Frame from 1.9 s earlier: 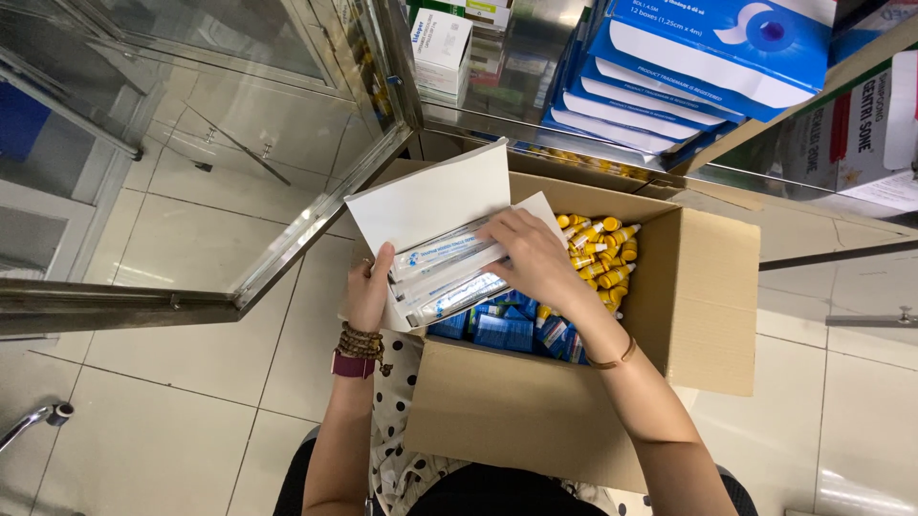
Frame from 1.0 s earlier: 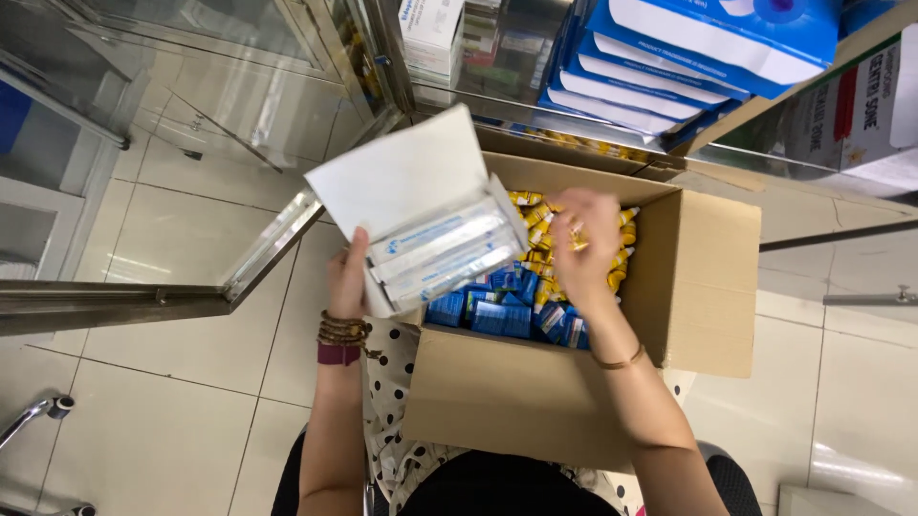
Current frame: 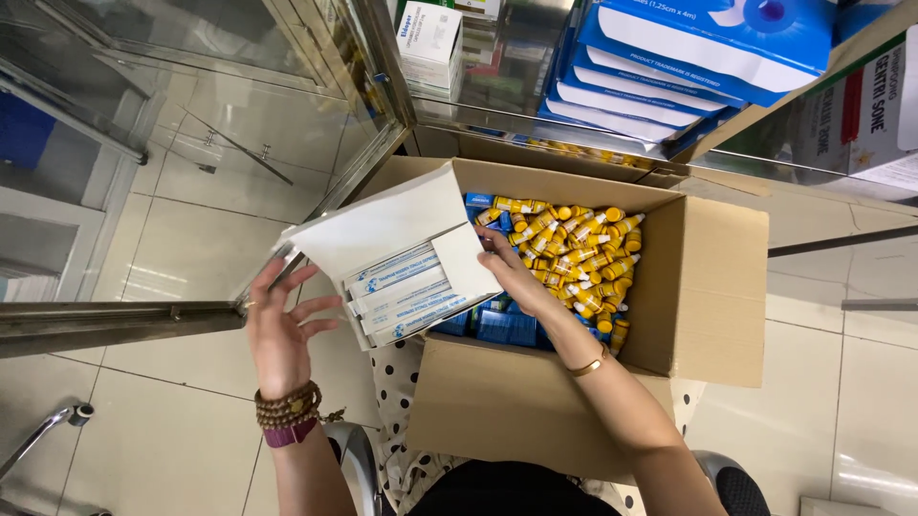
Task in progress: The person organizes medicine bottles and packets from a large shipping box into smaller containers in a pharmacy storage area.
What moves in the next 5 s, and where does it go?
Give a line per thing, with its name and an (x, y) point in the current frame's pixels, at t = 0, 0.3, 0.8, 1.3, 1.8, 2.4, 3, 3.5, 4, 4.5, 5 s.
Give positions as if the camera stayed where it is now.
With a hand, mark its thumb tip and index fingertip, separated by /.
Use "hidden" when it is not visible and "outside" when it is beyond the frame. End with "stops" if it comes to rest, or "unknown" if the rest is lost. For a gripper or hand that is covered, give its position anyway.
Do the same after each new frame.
blue and white box of packets: (416, 282) (412, 281) (421, 290) (417, 288) (414, 286) (411, 287) (415, 282) (420, 281) (473, 314) (788, 278) (826, 128)
left hand: (280, 286)/(280, 259) (364, 291)/(307, 253) (378, 338)/(374, 316) (403, 355)/(392, 305) (398, 348)/(387, 303) (400, 349)/(387, 304) (401, 341)/(387, 299) (390, 326)/(343, 277) (421, 347)/(381, 283) (468, 333)/(461, 283) (467, 333)/(464, 297)
right hand: (480, 257)/(471, 231) (485, 256)/(474, 235) (478, 257)/(472, 229) (516, 262)/(481, 230) (482, 279)/(475, 234) (478, 291)/(462, 251) (475, 279)/(464, 249) (479, 276)/(486, 234) (543, 305)/(532, 277) (834, 356)/(782, 305) (829, 176)/(776, 184)

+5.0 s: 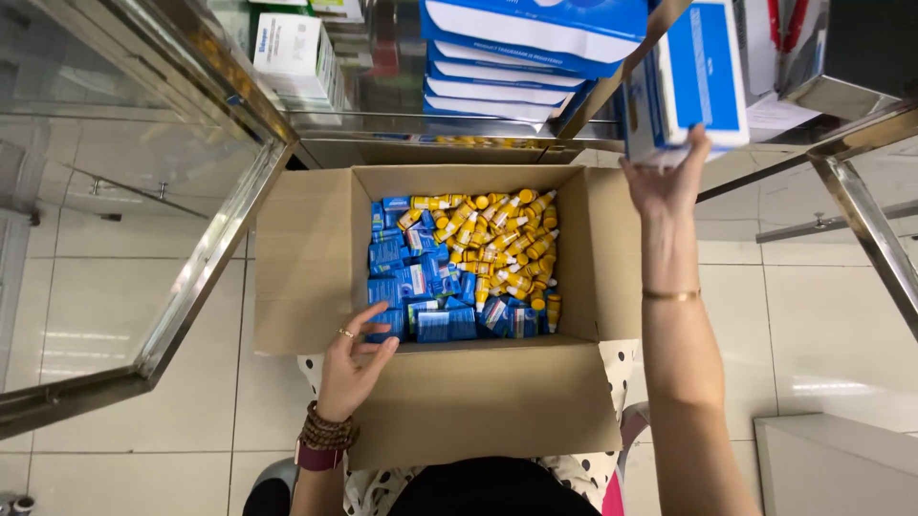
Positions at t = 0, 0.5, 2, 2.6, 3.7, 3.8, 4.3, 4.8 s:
blue and white box of packets: (688, 83) (696, 61) (716, 76) stops
small yellow carton: hidden hidden hidden (595, 287) (629, 294) (623, 292) (619, 289) (635, 289)
right hand: (700, 126)/(665, 141) (717, 91)/(676, 96) (535, 264)/(532, 246) (643, 306)/(654, 272) (691, 330)/(687, 301) (690, 345)/(681, 309) (634, 362)/(682, 304) (645, 346)/(694, 304)

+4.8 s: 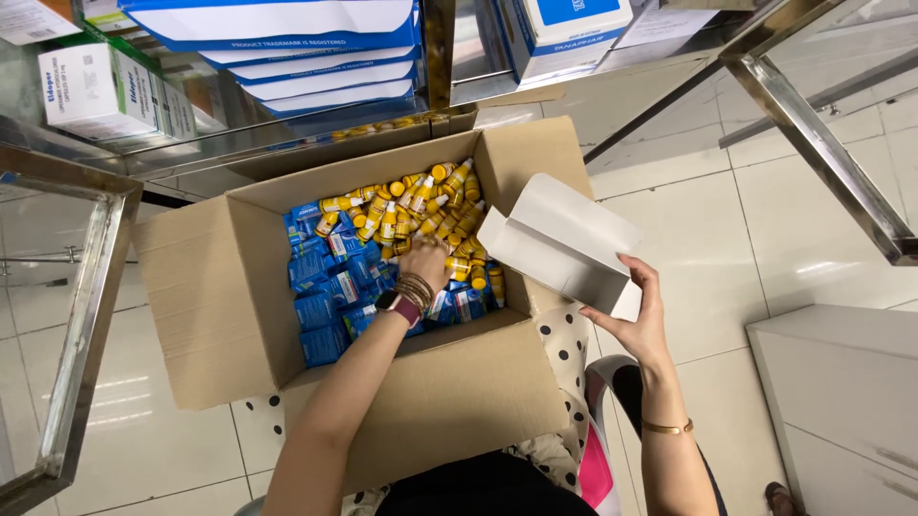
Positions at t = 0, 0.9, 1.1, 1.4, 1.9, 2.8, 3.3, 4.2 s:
small yellow carton: (562, 254) (540, 241) (542, 237) (544, 243) stops
left hand: (456, 264)/(445, 259) (575, 287)/(583, 274) (581, 285)/(585, 272) (464, 242)/(458, 250) (457, 273)/(448, 270) (563, 309)/(571, 296) (446, 252)/(436, 253) (521, 295)/(526, 266)
right hand: (583, 311)/(623, 257) (564, 311)/(613, 250) (562, 308)/(612, 247) stops

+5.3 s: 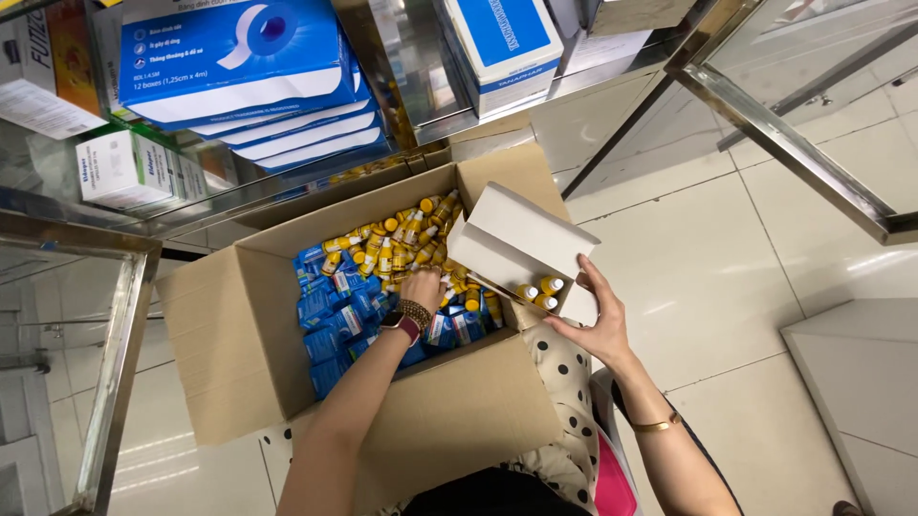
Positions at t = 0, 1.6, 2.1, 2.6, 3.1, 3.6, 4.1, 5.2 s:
yellow bottle with white cap: (551, 285) (551, 279) (548, 271) (550, 264) (549, 264) (546, 269) stops
yellow bottle with white cap: (545, 301) (543, 295) (539, 288) (544, 281) (542, 281) stops
yellow bottle with white cap: (526, 292) (523, 285) (520, 279) stops
yellow bottle with white cap: hidden hidden hidden hidden hidden (427, 290) hidden (502, 268)
left hand: (446, 285)/(437, 279) (519, 382)/(515, 356) unknown
right hand: (547, 318)/(580, 258) (547, 312)/(607, 257) (543, 306)/(602, 250) (547, 298)/(628, 245) (543, 298)/(607, 236) (538, 301)/(559, 265) stops

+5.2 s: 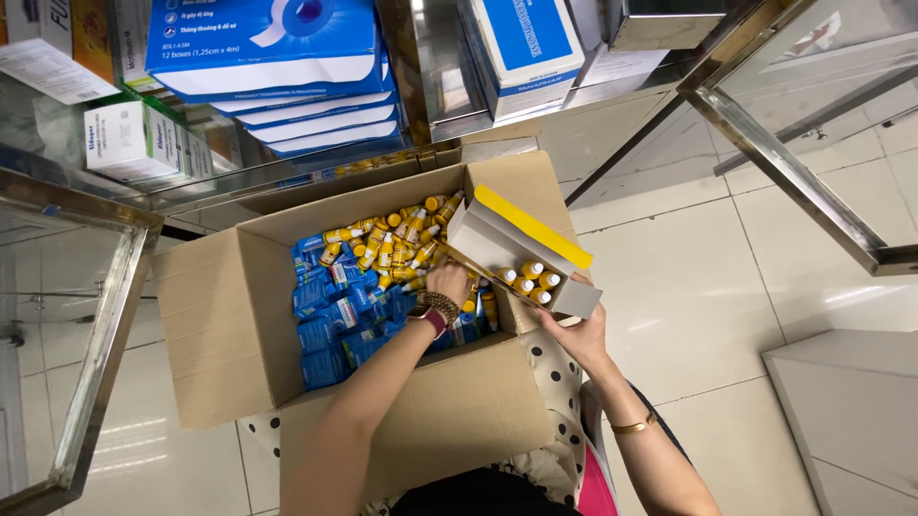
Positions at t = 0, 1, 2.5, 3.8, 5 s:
yellow bottle with white cap: hidden hidden (469, 264) (488, 265) (489, 265)
left hand: (471, 280)/(458, 288) (523, 254)/(517, 254) (463, 274)/(465, 265) (465, 303)/(452, 290) (485, 234)/(477, 239)

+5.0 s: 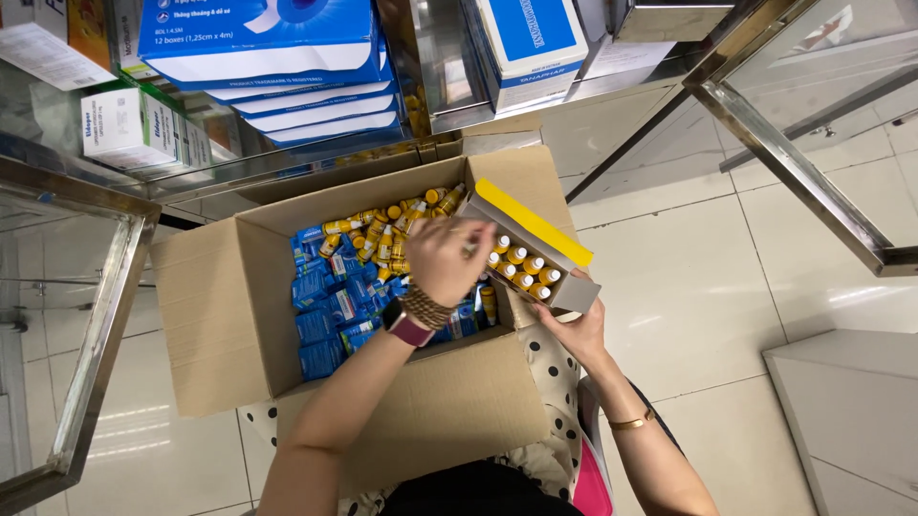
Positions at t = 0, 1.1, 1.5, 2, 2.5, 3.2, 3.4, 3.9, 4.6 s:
yellow bottle with white cap: hidden (456, 315) (462, 309) (463, 242) (487, 234) (474, 246) stops
left hand: (487, 228)/(479, 232) (450, 307)/(455, 295) (446, 321)/(485, 295) (477, 238)/(478, 239) (495, 238)/(486, 225) (444, 227)/(442, 225) (410, 238)/(411, 239) (463, 246)/(452, 226) (451, 247)/(440, 223)

